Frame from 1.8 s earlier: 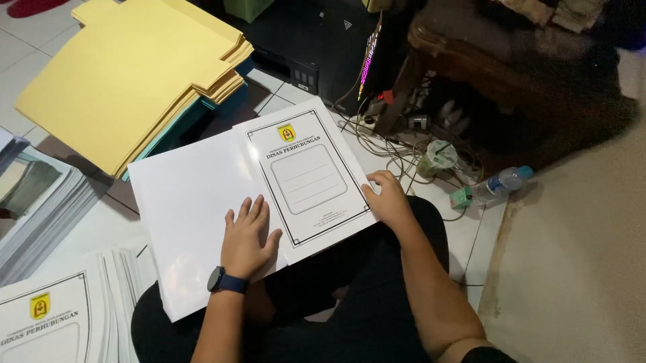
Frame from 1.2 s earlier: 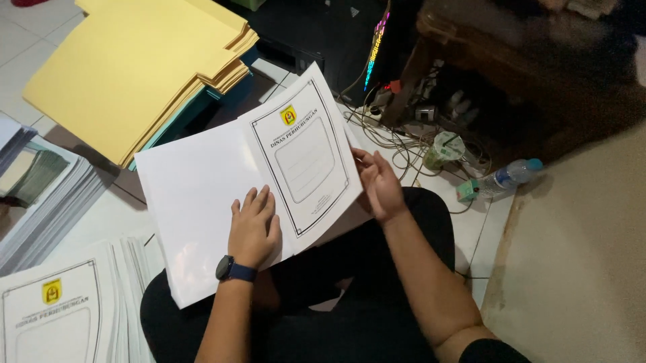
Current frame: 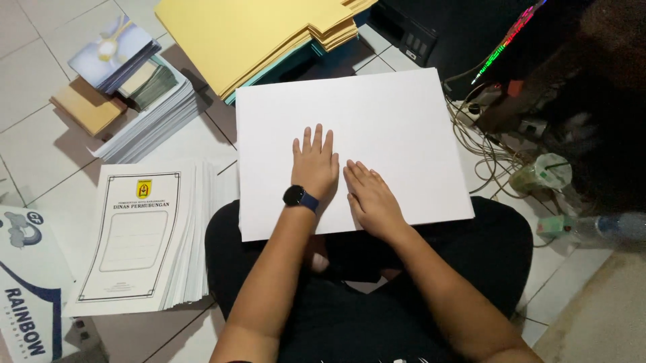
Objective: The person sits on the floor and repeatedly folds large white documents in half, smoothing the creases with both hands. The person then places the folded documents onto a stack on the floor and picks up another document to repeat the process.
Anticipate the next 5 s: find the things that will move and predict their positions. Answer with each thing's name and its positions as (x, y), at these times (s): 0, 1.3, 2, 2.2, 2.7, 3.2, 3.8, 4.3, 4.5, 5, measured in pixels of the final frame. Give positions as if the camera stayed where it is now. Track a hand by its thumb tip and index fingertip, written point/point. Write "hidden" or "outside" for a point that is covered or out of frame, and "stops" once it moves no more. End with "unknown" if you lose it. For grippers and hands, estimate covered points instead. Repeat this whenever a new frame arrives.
white printed document folder: (351, 151) (341, 162) (339, 156) (337, 160) (338, 160) (336, 160) (337, 159) (339, 157) (339, 157) (343, 160)
left hand: (336, 155)/(330, 134) (375, 175)/(366, 150) (354, 134)/(343, 113) (351, 189)/(344, 161) (354, 198)/(338, 166) (354, 197)/(340, 164) (364, 186)/(349, 160) (356, 93)/(341, 79) (355, 106)/(342, 87) (359, 182)/(349, 156)
right hand: (348, 195)/(343, 170) (385, 156)/(388, 132) (387, 154)/(390, 130) (386, 156)/(390, 128) (343, 154)/(338, 128) (336, 108)/(333, 87) (389, 152)/(391, 128) (393, 151)/(393, 127) (392, 150)/(393, 126) (402, 144)/(417, 124)

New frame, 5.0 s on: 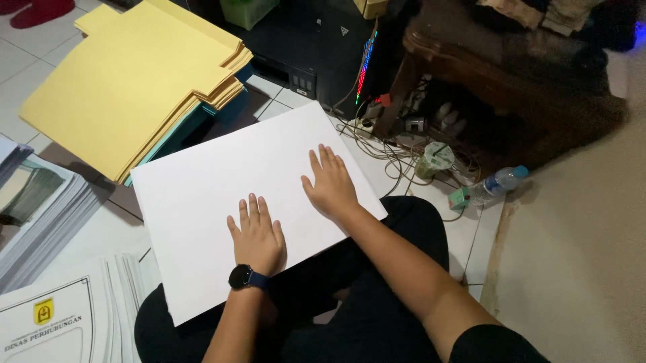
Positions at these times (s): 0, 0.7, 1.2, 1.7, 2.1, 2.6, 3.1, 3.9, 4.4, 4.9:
left hand: (277, 222)/(262, 200) (275, 222)/(265, 199) (273, 224)/(260, 203) (272, 224)/(259, 200) (271, 222)/(261, 196) (255, 151)/(238, 138) (273, 212)/(256, 191) (275, 242)/(261, 215) (283, 204)/(260, 186) (250, 149)/(237, 135)
right hand: (303, 176)/(311, 154) (313, 172)/(331, 152) (243, 183)/(232, 162) (256, 152)/(262, 132) (293, 174)/(299, 150) (295, 175)/(300, 152) (293, 175)/(299, 151) (237, 163)/(235, 140) (298, 179)/(303, 152) (300, 178)/(305, 151)

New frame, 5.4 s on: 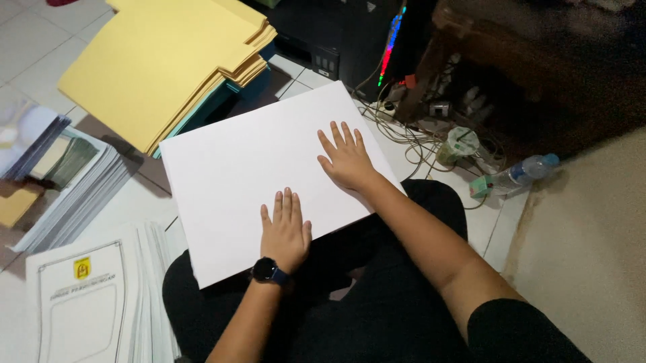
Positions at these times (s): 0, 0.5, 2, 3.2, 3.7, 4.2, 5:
white printed document folder: (280, 179) (269, 180) (232, 190) stops
white printed document folder: (81, 318) (81, 318) (10, 240) (328, 159) (330, 160) (338, 152) (339, 150)
left hand: (308, 221)/(296, 196) (215, 284)/(223, 268) unknown
right hand: (318, 156)/(320, 134) (264, 212)/(256, 197) (178, 270)/(168, 244) (396, 188)/(392, 157) (400, 176)/(397, 157) (406, 172)/(404, 154) (404, 171)/(400, 153)

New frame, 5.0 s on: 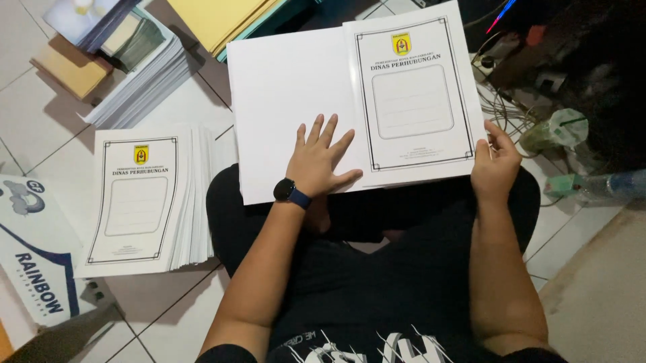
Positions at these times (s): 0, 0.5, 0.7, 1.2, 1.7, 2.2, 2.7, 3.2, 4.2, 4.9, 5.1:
white printed document folder: (412, 99) (406, 103) (404, 104) (407, 104) (407, 103) (408, 103) (407, 103) (405, 105) (361, 116) (352, 115) (350, 113)
left hand: (363, 173)/(354, 132) (363, 175)/(354, 132) (363, 174)/(354, 132) (362, 174)/(354, 132) (362, 174)/(354, 131) (363, 174)/(354, 132) (363, 174)/(354, 131) (363, 174)/(353, 131) (241, 191)/(245, 158) (361, 113)/(362, 96) (355, 117)/(360, 96)
right hand: (483, 142)/(488, 119) (481, 142)/(484, 121) (480, 142)/(483, 121) (480, 143)/(483, 121) (479, 144)/(482, 123) (480, 143)/(483, 122) (479, 143)/(484, 121) (483, 133)/(479, 120) (363, 161)/(358, 137) (359, 160)/(357, 144) (361, 161)/(357, 144)

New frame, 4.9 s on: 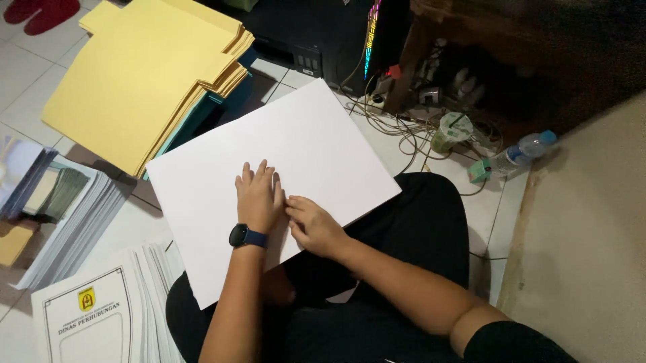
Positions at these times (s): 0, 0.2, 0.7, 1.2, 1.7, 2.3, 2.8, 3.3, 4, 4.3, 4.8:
left hand: (278, 182)/(274, 169) (276, 187)/(274, 168) (256, 192)/(263, 172) (256, 192)/(254, 171) (255, 195)/(251, 171) (254, 195)/(250, 172) (260, 186)/(255, 167) (301, 206)/(283, 188) (255, 125)/(238, 117) (269, 160)/(253, 145) (292, 209)/(276, 187)
right hand: (290, 223)/(284, 210) (293, 223)/(284, 209) (288, 205)/(268, 182) (268, 175)/(253, 155) (251, 156)/(241, 136) (242, 150)/(237, 131) (302, 187)/(296, 165) (318, 175)/(315, 154) (321, 172)/(316, 152) (320, 174)/(316, 153) (325, 145)/(330, 123)

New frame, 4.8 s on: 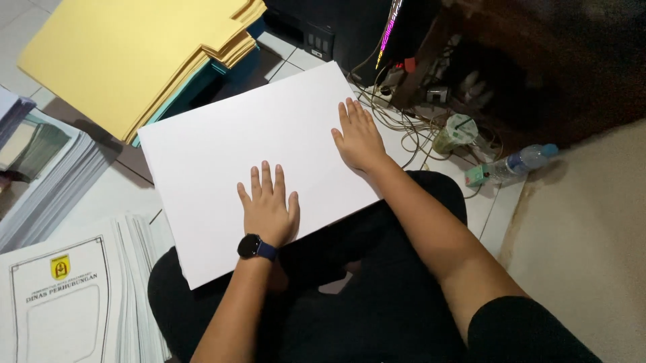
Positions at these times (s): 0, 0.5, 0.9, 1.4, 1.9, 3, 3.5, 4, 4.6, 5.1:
left hand: (295, 191)/(279, 166) (294, 193)/(278, 168) (292, 193)/(277, 167) (293, 190)/(277, 167) (271, 115)/(248, 105) (300, 208)/(280, 183) (297, 213)/(284, 181) (301, 199)/(279, 174) (254, 98)/(234, 91) (276, 138)/(256, 121)
right hand: (333, 128)/(341, 106) (282, 100)/(292, 79) (242, 120)/(241, 98) (318, 145)/(321, 120) (319, 145)/(322, 120) (272, 168)/(266, 140) (235, 121)/(234, 95) (308, 106)/(330, 82) (314, 116)/(334, 92) (311, 117)/(332, 93)

